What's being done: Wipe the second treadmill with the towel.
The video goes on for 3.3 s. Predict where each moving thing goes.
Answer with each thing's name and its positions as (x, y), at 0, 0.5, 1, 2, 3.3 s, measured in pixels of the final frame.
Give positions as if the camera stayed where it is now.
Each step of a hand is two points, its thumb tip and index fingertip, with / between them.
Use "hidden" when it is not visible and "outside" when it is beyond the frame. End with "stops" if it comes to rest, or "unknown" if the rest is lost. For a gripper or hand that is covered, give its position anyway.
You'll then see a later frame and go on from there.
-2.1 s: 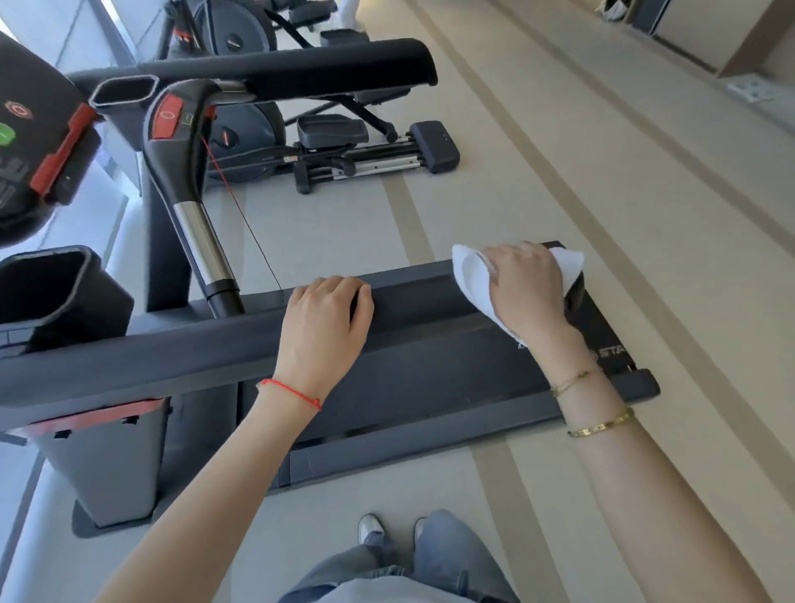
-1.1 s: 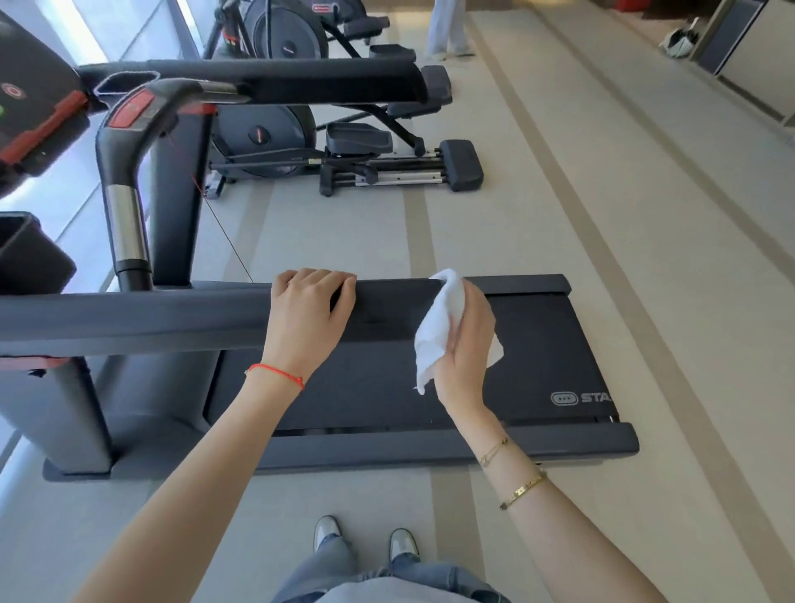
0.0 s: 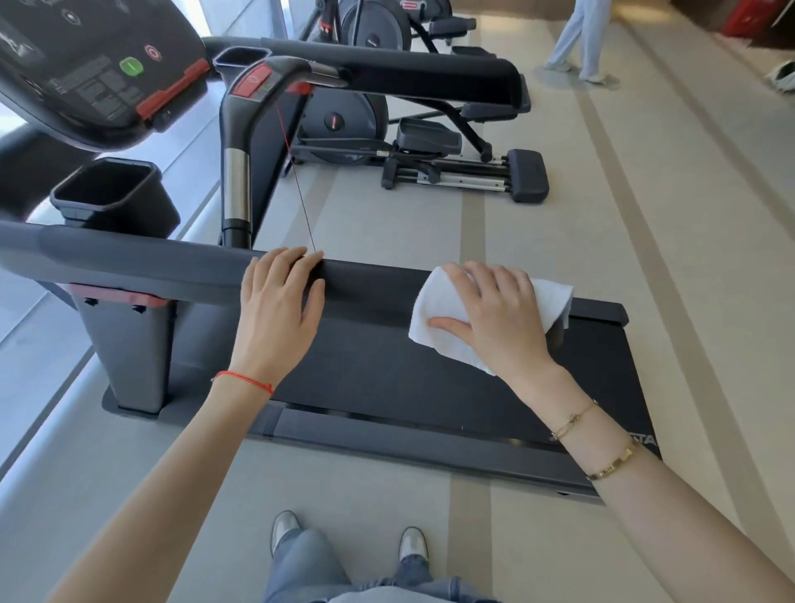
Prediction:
white towel: (478, 313) (296, 291) (255, 276) (169, 229) (146, 186)
left hand: (313, 281)/(314, 255) (160, 257)/(168, 232) (113, 236)/(135, 230) outside/(28, 215) (45, 177)/(64, 161)
right hand: (432, 310)/(460, 265) (241, 277)/(290, 249) (219, 259)/(232, 234) (77, 244)/(147, 232) (137, 161)/(148, 169)

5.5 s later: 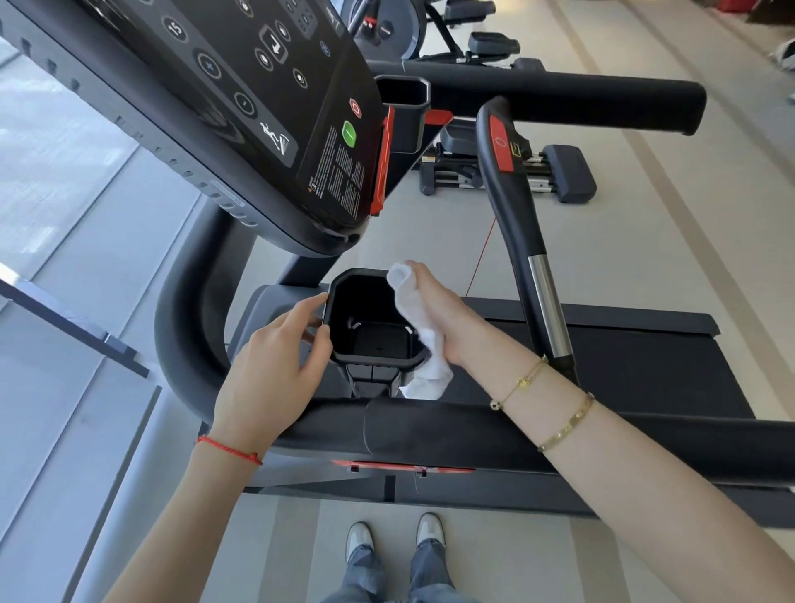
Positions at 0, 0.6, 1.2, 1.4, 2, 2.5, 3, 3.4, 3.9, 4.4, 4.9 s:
white towel: (420, 331) (415, 310) (387, 318) (404, 325) (377, 309) (384, 302) (389, 307) (371, 307) (379, 307) (377, 284) (424, 310)
left hand: (323, 331)/(328, 293) (322, 330)/(328, 295) (321, 328)/(327, 295) (319, 327)/(325, 294) (308, 337)/(328, 307) (290, 348)/(327, 307) (290, 346)/(327, 309) (297, 345)/(325, 308) (297, 342)/(325, 304) (296, 342)/(325, 305) (309, 335)/(329, 305)
right hand: (400, 282)/(415, 291) (406, 272)/(416, 286) (355, 304)/(340, 266) (389, 301)/(376, 263) (349, 344)/(364, 353) (345, 341)/(362, 341) (380, 351)/(400, 370) (371, 347)/(375, 274) (368, 290)/(390, 267) (376, 245)/(389, 283) (409, 270)/(436, 273)

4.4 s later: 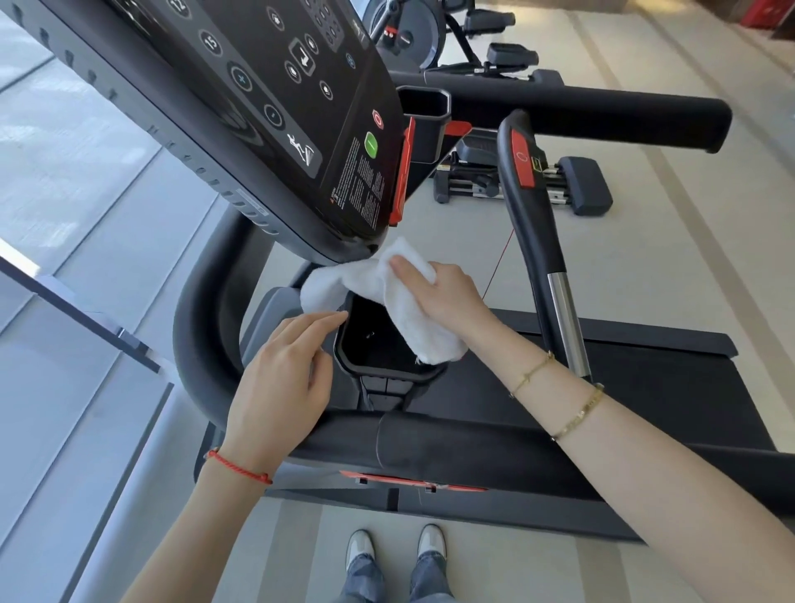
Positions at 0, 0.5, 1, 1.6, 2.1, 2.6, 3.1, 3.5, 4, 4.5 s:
white towel: (393, 296) (439, 323) (440, 361) (428, 346) (378, 300) (377, 329) (410, 324) (405, 314) (424, 319) (426, 313)
left hand: (311, 352)/(341, 315) (324, 345)/(344, 316) (308, 355)/(325, 332) (262, 349)/(282, 346) (254, 344)/(265, 360) (267, 347)/(289, 331) (328, 348)/(334, 312) (339, 348)/(338, 305) stops
right hand: (393, 257)/(404, 295) (425, 283)/(451, 286) (426, 331)/(429, 338) (414, 333)/(432, 332) (307, 344)/(332, 292) (321, 332)/(349, 283) (399, 322)/(419, 276) (389, 305)/(399, 304) (426, 311)/(433, 304) (430, 307)/(418, 302)

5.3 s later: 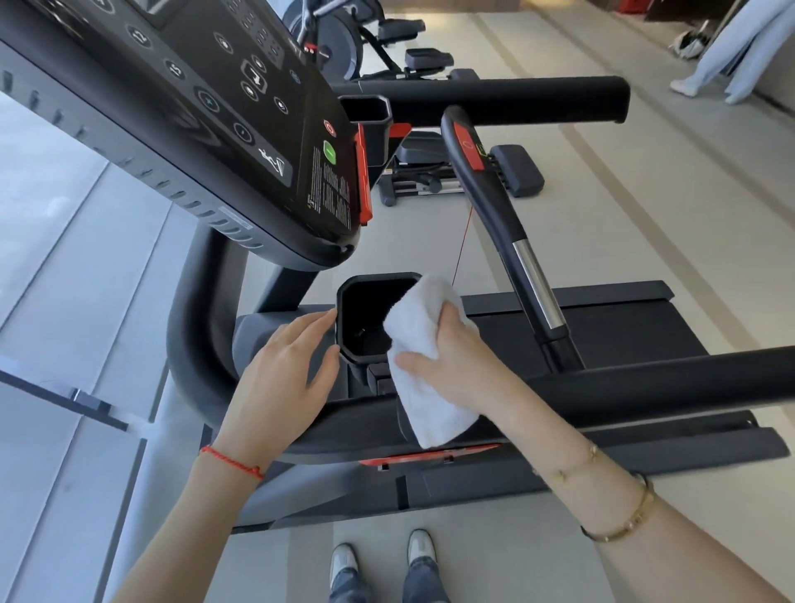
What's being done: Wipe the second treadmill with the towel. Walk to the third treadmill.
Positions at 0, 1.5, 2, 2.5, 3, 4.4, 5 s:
white towel: (427, 356) (420, 385) (546, 386) (729, 377) (733, 385) outside outside
left hand: (333, 348)/(336, 309) (331, 399)/(348, 371) (442, 394)/(449, 376) (591, 371)/(582, 378) (595, 370)/(589, 383) outside outside
right hand: (393, 349)/(431, 303) (385, 460)/(407, 393) (522, 417)/(541, 376) (721, 368)/(710, 370) (723, 368)/(734, 364) outside outside

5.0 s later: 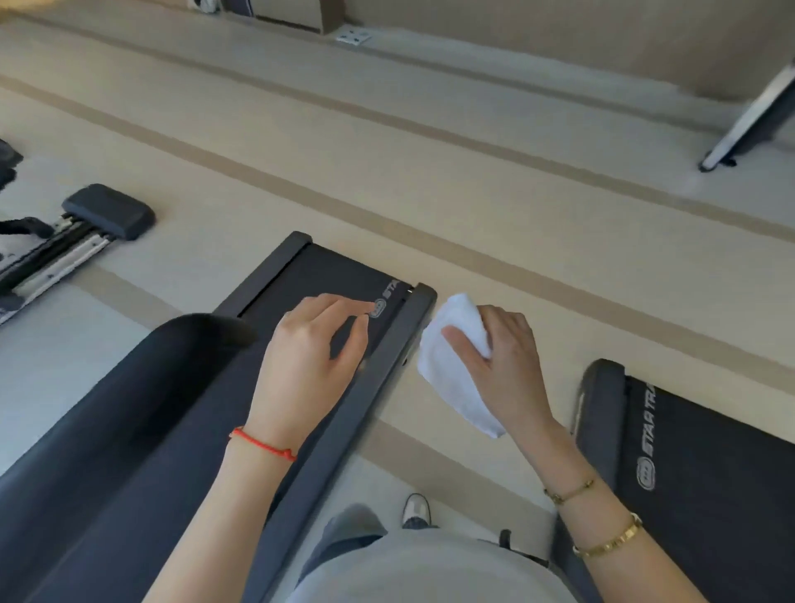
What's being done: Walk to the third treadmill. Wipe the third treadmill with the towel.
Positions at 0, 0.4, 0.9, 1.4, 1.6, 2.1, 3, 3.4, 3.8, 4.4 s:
white towel: (457, 361) (603, 377) (718, 390) outside outside hidden hidden hidden outside outside
left hand: (356, 322)/(367, 311) (539, 296)/(551, 296) (707, 297)/(722, 305) outside outside outside outside outside outside outside
right hand: (454, 328)/(467, 337) (607, 348)/(625, 361) (757, 366)/(758, 404) outside outside unknown

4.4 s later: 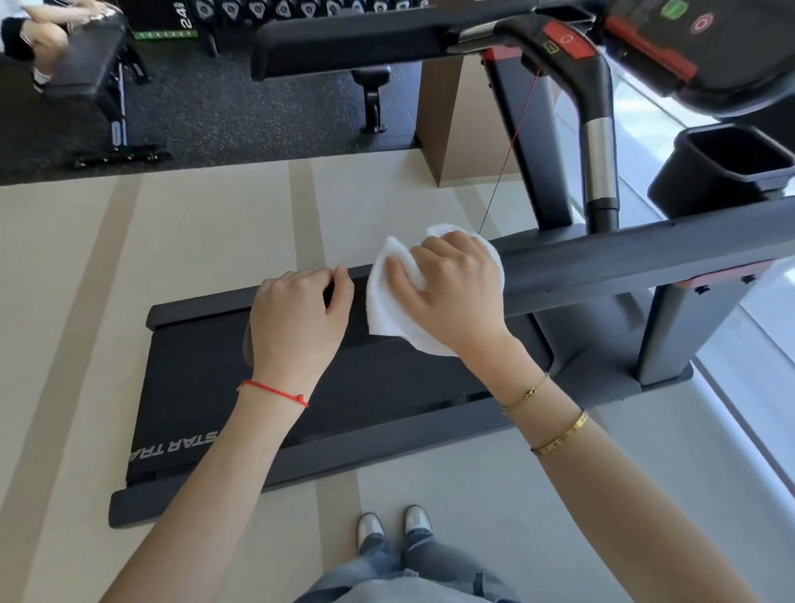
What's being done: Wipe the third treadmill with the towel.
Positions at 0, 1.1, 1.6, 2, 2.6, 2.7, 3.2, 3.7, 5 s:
white towel: (425, 292) (658, 245) (754, 230) (708, 243) (704, 239) (663, 247) (545, 268) (476, 288) (422, 296)
left hand: (332, 269)/(319, 316) (581, 216)/(573, 219) (619, 216)/(601, 244) (607, 218)/(597, 265) (595, 232)/(576, 253) (557, 241)/(544, 253) (396, 270)/(397, 277) (329, 284)/(334, 290) (301, 288)/(315, 288)
right hand: (410, 247)/(430, 286) (664, 211)/(659, 230) (763, 195)/(757, 227) (700, 216)/(692, 227) (701, 208)/(698, 237) (656, 215)/(655, 242) (534, 240)/(536, 255) (451, 247)/(465, 265) (391, 252)/(430, 281)

